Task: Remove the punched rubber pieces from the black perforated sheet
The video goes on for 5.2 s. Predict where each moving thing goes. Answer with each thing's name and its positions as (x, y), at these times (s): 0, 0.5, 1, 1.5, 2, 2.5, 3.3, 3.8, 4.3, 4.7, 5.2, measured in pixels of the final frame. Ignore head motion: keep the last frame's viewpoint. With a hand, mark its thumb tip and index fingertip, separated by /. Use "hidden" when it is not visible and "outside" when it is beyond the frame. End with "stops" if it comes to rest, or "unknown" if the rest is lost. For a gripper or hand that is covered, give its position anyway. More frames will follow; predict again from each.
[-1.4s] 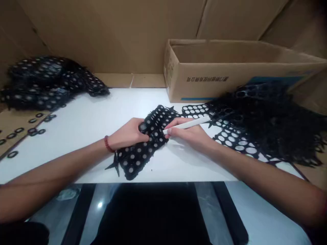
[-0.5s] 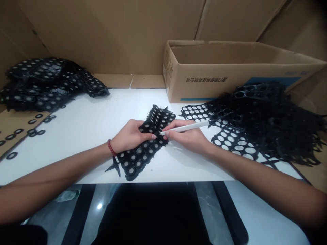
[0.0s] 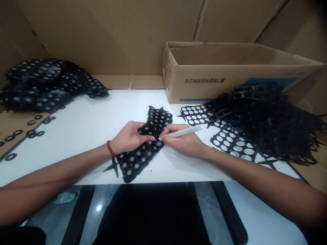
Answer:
black perforated rubber sheet: (145, 146) (133, 143) (136, 143) (139, 147) (140, 147) (138, 147) (137, 147) (137, 148) (137, 148) (136, 145) (134, 143)
white pen-like tool: (181, 133) (186, 126) (184, 129) (184, 130) (182, 138) (188, 124) (186, 126) (185, 127) (182, 130) (194, 122) (189, 122)
left hand: (155, 138)/(151, 138) (143, 134)/(140, 135) (152, 135)/(150, 128) (156, 137)/(153, 130) (156, 138)/(150, 132) (155, 138)/(153, 130) (158, 136)/(157, 125) (158, 136)/(155, 126) (158, 135)/(154, 126) (155, 132)/(148, 130) (156, 130)/(155, 117)
right hand: (165, 137)/(162, 139) (167, 131)/(165, 133) (163, 131)/(161, 132) (163, 134)/(160, 135) (163, 137)/(160, 140) (169, 130)/(167, 133) (166, 131)/(163, 132) (165, 132)/(163, 133) (165, 137)/(161, 138) (174, 114)/(168, 117) (174, 117)/(167, 120)

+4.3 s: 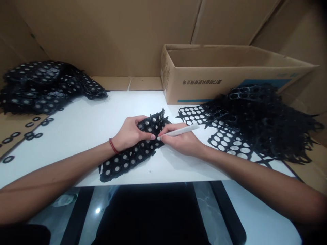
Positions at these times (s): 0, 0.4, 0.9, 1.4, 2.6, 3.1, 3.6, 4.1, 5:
white pen-like tool: (180, 131) (192, 123) (187, 123) (184, 126) (185, 122) (186, 122) (183, 128) (183, 126) (188, 121)
left hand: (156, 136)/(153, 127) (154, 133)/(147, 131) (155, 132)/(154, 118) (154, 133)/(152, 127) (156, 134)/(157, 125) (159, 132)/(156, 123) (159, 133)/(154, 127) (158, 133)/(154, 127) (157, 133)/(156, 126)
right hand: (163, 138)/(160, 139) (172, 115)/(166, 118) (172, 118)/(166, 121) (164, 130)/(168, 130) (168, 128)/(171, 129) (168, 125)/(172, 127) (165, 132)/(168, 134) (165, 129)/(167, 131) (169, 125)/(173, 127)

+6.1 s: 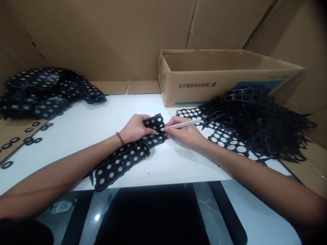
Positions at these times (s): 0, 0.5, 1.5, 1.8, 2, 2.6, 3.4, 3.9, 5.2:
black perforated rubber sheet: (131, 151) (131, 151) (131, 153) (132, 150) (131, 150) (130, 151) (130, 155) (130, 157) (131, 128)
white pen-like tool: (182, 125) (182, 125) (180, 126) (197, 118) (182, 129) (184, 123) (195, 119) (194, 119) (161, 100)
left hand: (158, 132)/(154, 128) (158, 132)/(154, 127) (157, 132)/(154, 128) (157, 132)/(154, 126) (157, 130)/(154, 124) (164, 132)/(162, 125) (164, 131)/(162, 129) (166, 131)/(165, 128) (126, 129)/(127, 127)
right hand: (165, 128)/(167, 131) (165, 128)/(168, 130) (166, 131)/(168, 134) (180, 110)/(174, 109) (167, 126)/(165, 125) (169, 118)/(168, 122) (172, 117)/(171, 126) (171, 119)/(172, 130) (147, 95)/(149, 92)

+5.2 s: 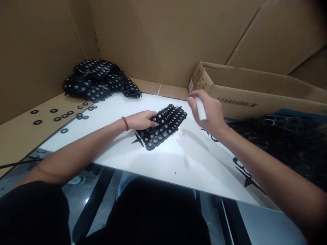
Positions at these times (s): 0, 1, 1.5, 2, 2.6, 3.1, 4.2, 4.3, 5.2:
black perforated rubber sheet: (162, 127) (170, 129) (172, 126) (173, 122) (177, 122) (178, 124) (173, 127) (173, 128) (171, 132)
white pen-like tool: (200, 108) (193, 136) (193, 133) (203, 130) (193, 142) (193, 143) (213, 136) (211, 138) (204, 146)
left hand: (159, 126)/(158, 125) (163, 141)/(171, 115) (161, 150)/(168, 141) (161, 141)/(169, 139) (172, 144)/(181, 136) (170, 149)/(173, 138) (167, 146)/(163, 145) (167, 146)/(163, 146) (167, 151)/(166, 159)
right hand: (189, 100)/(189, 98) (176, 140)/(175, 141) (178, 139)/(178, 138) (185, 129)/(185, 129) (177, 137)/(185, 135) (178, 136)/(186, 137) (201, 124)/(179, 129) (199, 125)/(178, 135) (181, 141)/(173, 146)

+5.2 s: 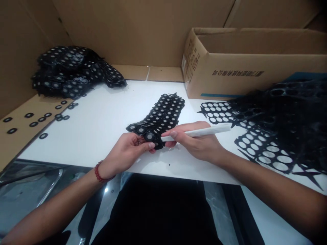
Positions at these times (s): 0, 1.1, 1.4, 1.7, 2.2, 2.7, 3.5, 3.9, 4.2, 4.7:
black perforated rubber sheet: (159, 121) (161, 122) (161, 119) (161, 118) (163, 119) (160, 120) (149, 139) (152, 139) (151, 124) (156, 128)
white pen-like tool: (197, 133) (207, 115) (205, 132) (192, 154) (172, 161) (182, 175) (58, 95) (69, 103) (182, 94) (209, 170)
small black rubber ring: hidden hidden hidden hidden hidden (160, 150) (67, 103) (103, 96) (126, 92) (126, 92)
left hand: (157, 144)/(157, 153) (156, 142)/(153, 145) (155, 139)/(154, 143) (157, 138)/(158, 142) (160, 129)/(159, 143) (156, 127)/(157, 143) (158, 139)/(158, 153) (156, 142)/(157, 152) (153, 140)/(152, 135) (154, 148)/(151, 137)
right hand: (169, 131)/(163, 138) (187, 103)/(171, 112) (170, 128)/(165, 127) (162, 144)/(160, 135) (165, 143)/(162, 143) (164, 153)/(162, 154) (54, 100)/(51, 100) (66, 107)/(62, 108) (157, 100)/(149, 93) (176, 157)/(178, 151)

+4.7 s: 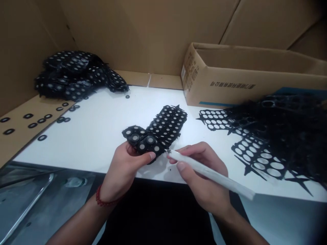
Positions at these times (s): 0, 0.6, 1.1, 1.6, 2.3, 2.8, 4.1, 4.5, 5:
black perforated rubber sheet: (158, 133) (151, 137) (151, 136) (151, 136) (150, 138) (151, 138) (147, 141) (147, 141) (150, 137)
white pen-like tool: (211, 174) (200, 169) (198, 161) (197, 169) (201, 166) (203, 165) (210, 159) (227, 151) (200, 158)
left hand: (157, 153)/(153, 142) (154, 152)/(152, 144) (155, 152)/(153, 142) (155, 152)/(152, 142) (154, 153)/(157, 151) (155, 155)/(159, 153) (153, 159)/(152, 152) (153, 155)/(148, 149) (149, 156)/(149, 154)
right hand: (179, 161)/(181, 156) (172, 161)/(172, 159) (174, 155)/(174, 150) (170, 162)/(168, 161) (172, 163)/(170, 160) (173, 162)/(170, 156) (172, 162)/(168, 160) (200, 149)/(196, 147) (173, 155)/(169, 152)

